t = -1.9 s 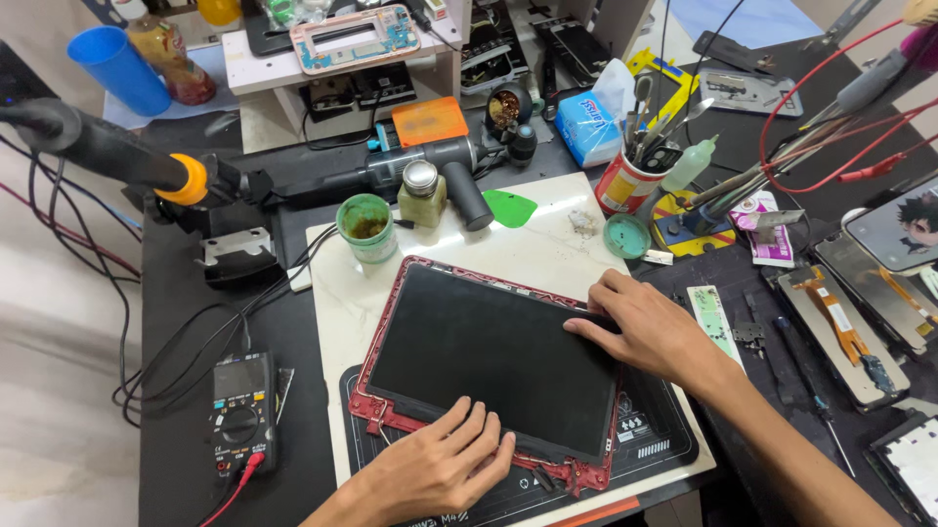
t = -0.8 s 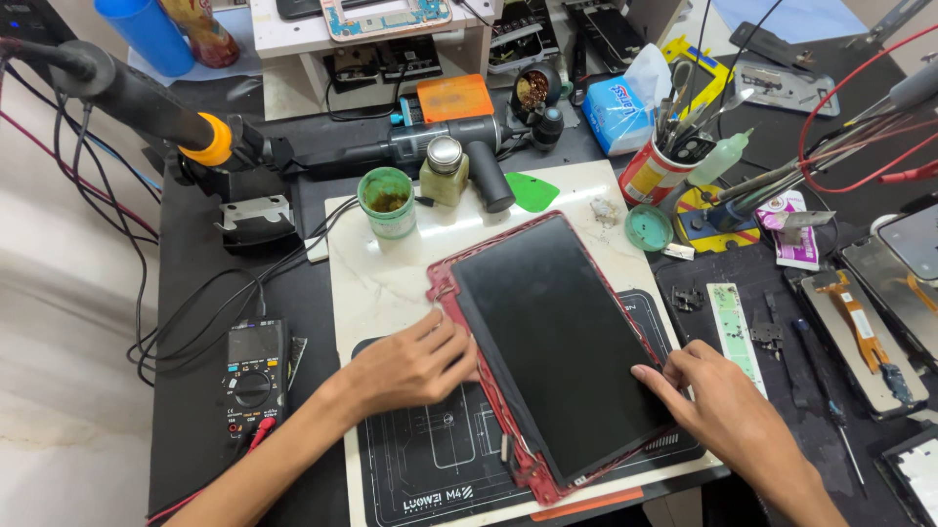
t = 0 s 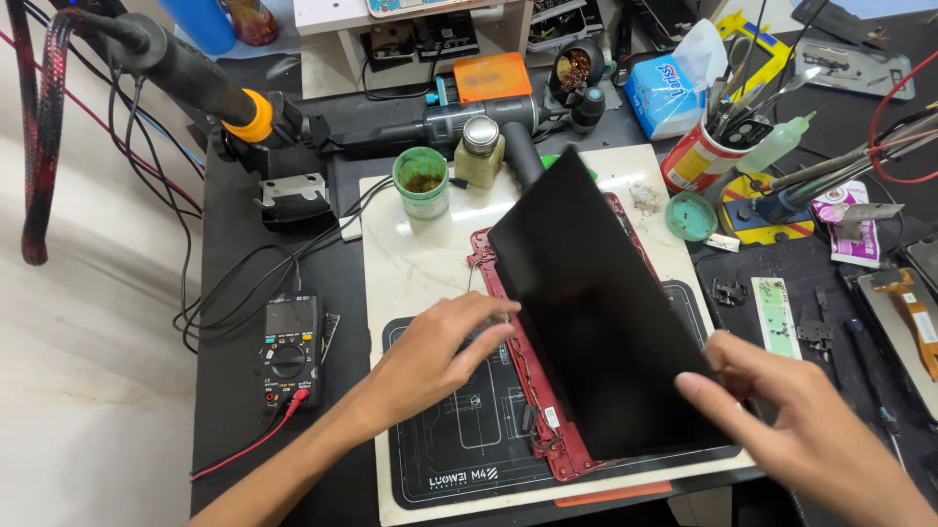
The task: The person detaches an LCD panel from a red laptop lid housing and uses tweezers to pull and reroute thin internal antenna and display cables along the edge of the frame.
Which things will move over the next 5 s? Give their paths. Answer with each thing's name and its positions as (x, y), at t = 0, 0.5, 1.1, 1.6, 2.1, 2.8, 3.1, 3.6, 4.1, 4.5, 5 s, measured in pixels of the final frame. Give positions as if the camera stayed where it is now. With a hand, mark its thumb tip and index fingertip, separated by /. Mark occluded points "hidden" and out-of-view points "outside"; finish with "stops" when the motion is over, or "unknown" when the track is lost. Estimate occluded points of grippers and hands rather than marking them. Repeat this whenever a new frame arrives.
laptop LCD panel: (608, 315) (503, 338) (488, 364) (583, 355) (796, 358) outside outside hidden outside outside outside
left hand: (508, 335)/(513, 307) (449, 325)/(472, 308) (434, 364)/(437, 352) (514, 364)/(516, 366) (588, 296)/(616, 330) (931, 416)/(919, 428) outside outside outside outside outside
right hand: (685, 385)/(723, 388) (545, 482)/(551, 456) (591, 379)/(605, 350) (665, 367)/(642, 338) (881, 426)/(876, 377) outside outside unknown

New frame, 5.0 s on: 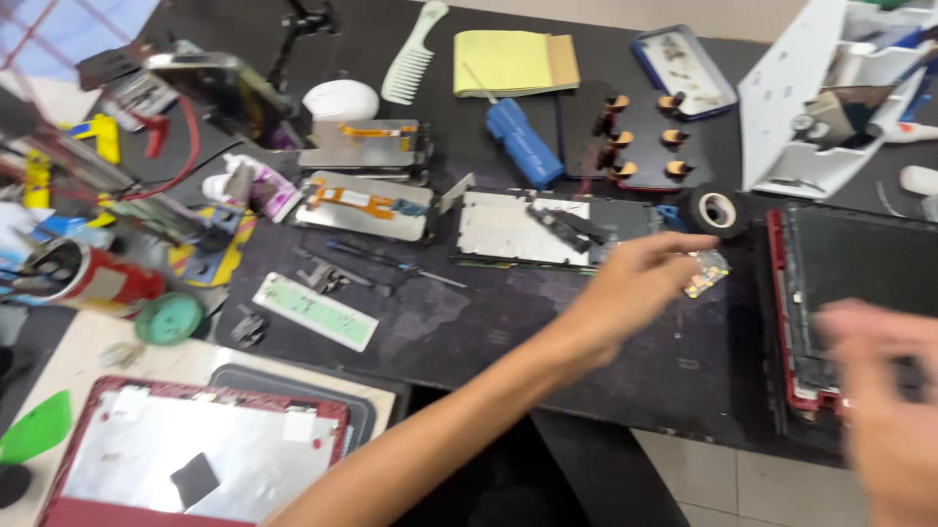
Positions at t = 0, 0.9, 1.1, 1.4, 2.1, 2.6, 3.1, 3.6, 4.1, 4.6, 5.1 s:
red laptop lid housing: (198, 468) (198, 468) (198, 468) outside (216, 521) outside outside outside outside outside outside
thin laptop display cable: hidden hidden hidden outside outside outside (225, 510) (241, 518) (254, 477) (242, 493) (218, 512)
left hand: (696, 269)/(713, 248) (146, 472)/(181, 426) (48, 511)/(88, 448) outside/(27, 491) (87, 493)/(13, 476) outside outside outside outside outside outside

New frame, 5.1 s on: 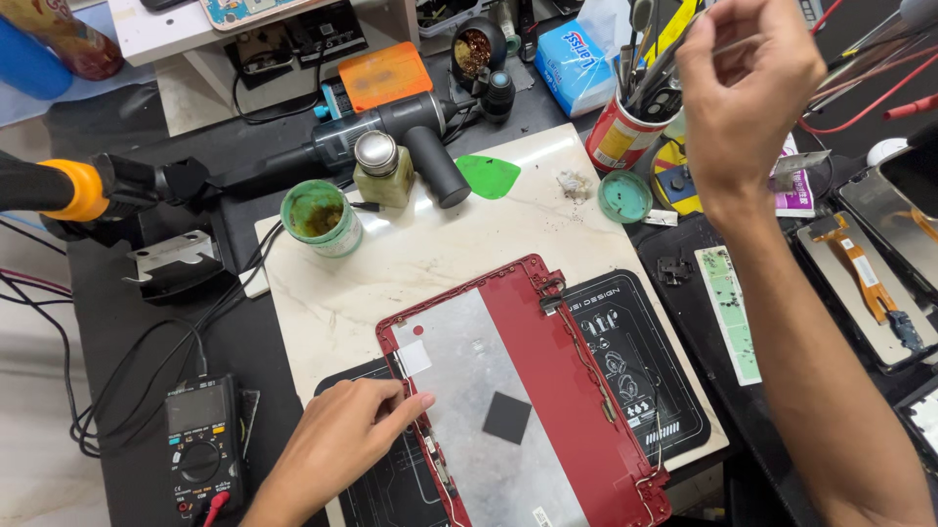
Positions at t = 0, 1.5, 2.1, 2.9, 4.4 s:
red laptop lid housing: (523, 411) (534, 427) (532, 427) (532, 427) (526, 432)
metal tweezers: (689, 44) (655, 323) (651, 326) (652, 330) (572, 341)
thin laptop display cable: (583, 351) (553, 343) (553, 343) (555, 344) (475, 325)
left hand: (427, 399)/(394, 428) (537, 342)/(522, 314) (537, 345)/(528, 323) (538, 346)/(530, 324) (478, 341)/(478, 304)
right hand: (712, 30)/(702, 36) (632, 344)/(626, 323) (624, 345)/(622, 326) (626, 349)/(626, 330) (558, 352)/(563, 326)

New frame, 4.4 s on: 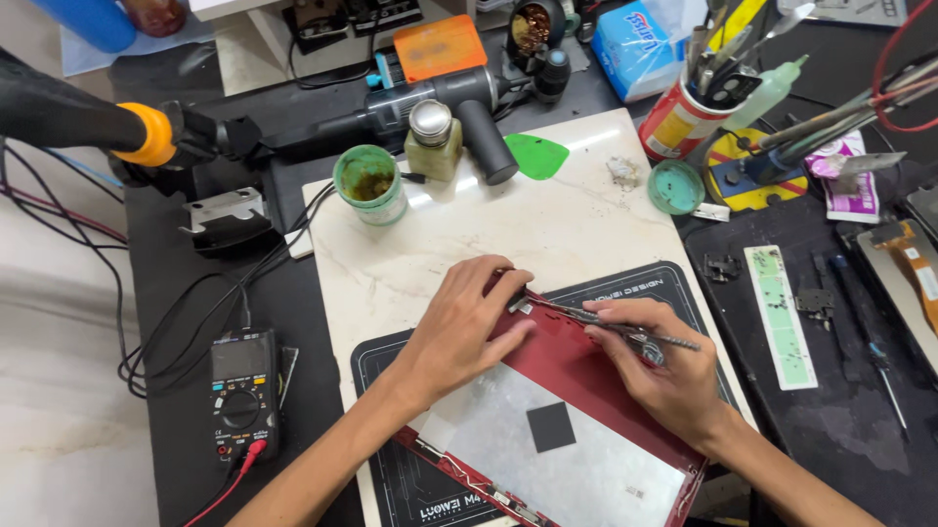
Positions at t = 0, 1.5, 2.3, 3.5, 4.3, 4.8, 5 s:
metal tweezers: (616, 325) (589, 319) (591, 325) (572, 283) (570, 284) (575, 278) (588, 267)
thin laptop display cable: (517, 300) (495, 285) (497, 289) (478, 286) (474, 283) (464, 278) (463, 277)
left hand: (519, 317)/(522, 279) (502, 301)/(510, 279) (506, 304)/(509, 280) (481, 289)/(498, 280) (472, 286)/(486, 271) (459, 282)/(472, 270) (456, 281)/(469, 269)
right hand: (599, 335)/(607, 309) (571, 327)/(579, 304) (572, 329)/(578, 314) (548, 295)/(558, 283) (541, 295)/(553, 285) (547, 291)/(555, 273) (561, 281)/(574, 264)

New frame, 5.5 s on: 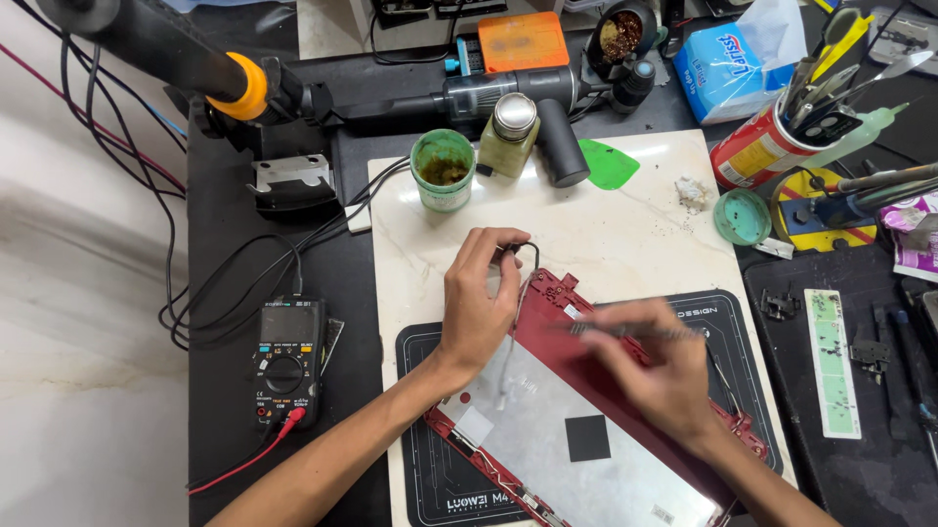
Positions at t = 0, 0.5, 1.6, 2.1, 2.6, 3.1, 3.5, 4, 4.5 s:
metal tweezers: (623, 329) (605, 284) (615, 286) (591, 299) (576, 299) (579, 304) (575, 309) (580, 319) (591, 320)
thin laptop display cable: (531, 252) (523, 250) (505, 253) (467, 278) (468, 277) (463, 279) (459, 281) (437, 290) (409, 313)
left hand: (509, 258)/(523, 240) (501, 256)/(512, 237) (482, 254)/(490, 235) (442, 287)/(450, 268) (441, 289)/(447, 270) (440, 291)/(446, 271) (436, 290)/(443, 267) (414, 302)/(420, 280) (386, 324)/(391, 305)
right hand: (591, 343)/(599, 323) (578, 292)/(584, 280) (589, 296)/(598, 282) (571, 311)/(579, 296) (554, 310)/(561, 299) (561, 317)/(567, 305) (558, 324)/(564, 309) (564, 330)/(570, 316) (568, 331)/(577, 316)

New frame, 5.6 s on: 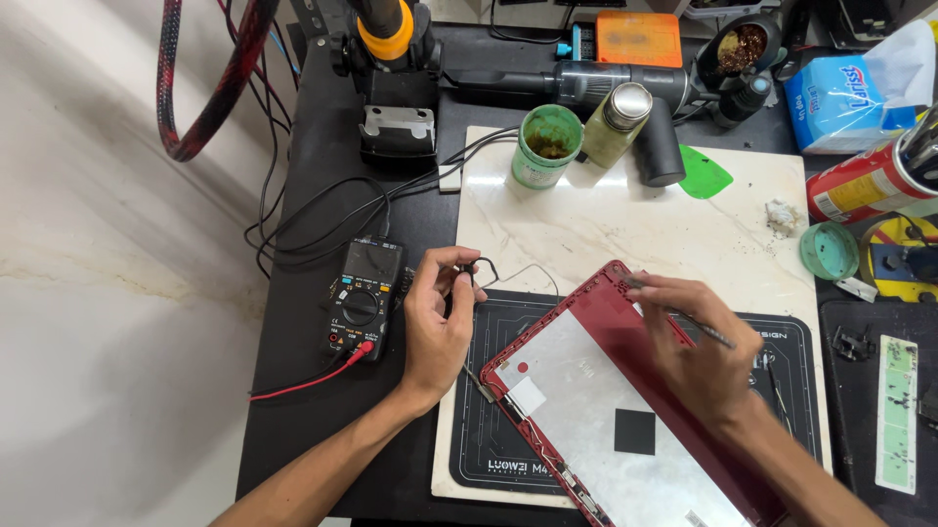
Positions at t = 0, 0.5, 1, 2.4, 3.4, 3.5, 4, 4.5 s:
red laptop lid housing: (645, 416) (648, 416) (648, 415) (651, 420) (670, 428) (676, 425) (710, 413) (724, 412)
metal tweezers: (679, 312) (677, 282) (644, 290) (780, 385) (792, 392) (799, 394) (855, 407) (756, 328)
thin laptop display cable: (491, 268) (494, 268) (494, 267) (540, 331) (526, 341) (533, 331) (609, 275) (551, 261)
left hand: (468, 277)/(476, 258) (469, 275)/(477, 258) (471, 275)/(478, 257) (527, 337)/(535, 307) (521, 349)/(524, 322) (527, 337)/(531, 313) (596, 289)/(601, 265) (534, 269)/(535, 248)
right hand: (645, 297)/(654, 289) (661, 292)/(665, 276) (620, 302)/(626, 289) (757, 388)/(757, 376) (770, 396)/(768, 387) (777, 399)/(777, 388) (813, 403)/(823, 393) (734, 333)/(740, 325)

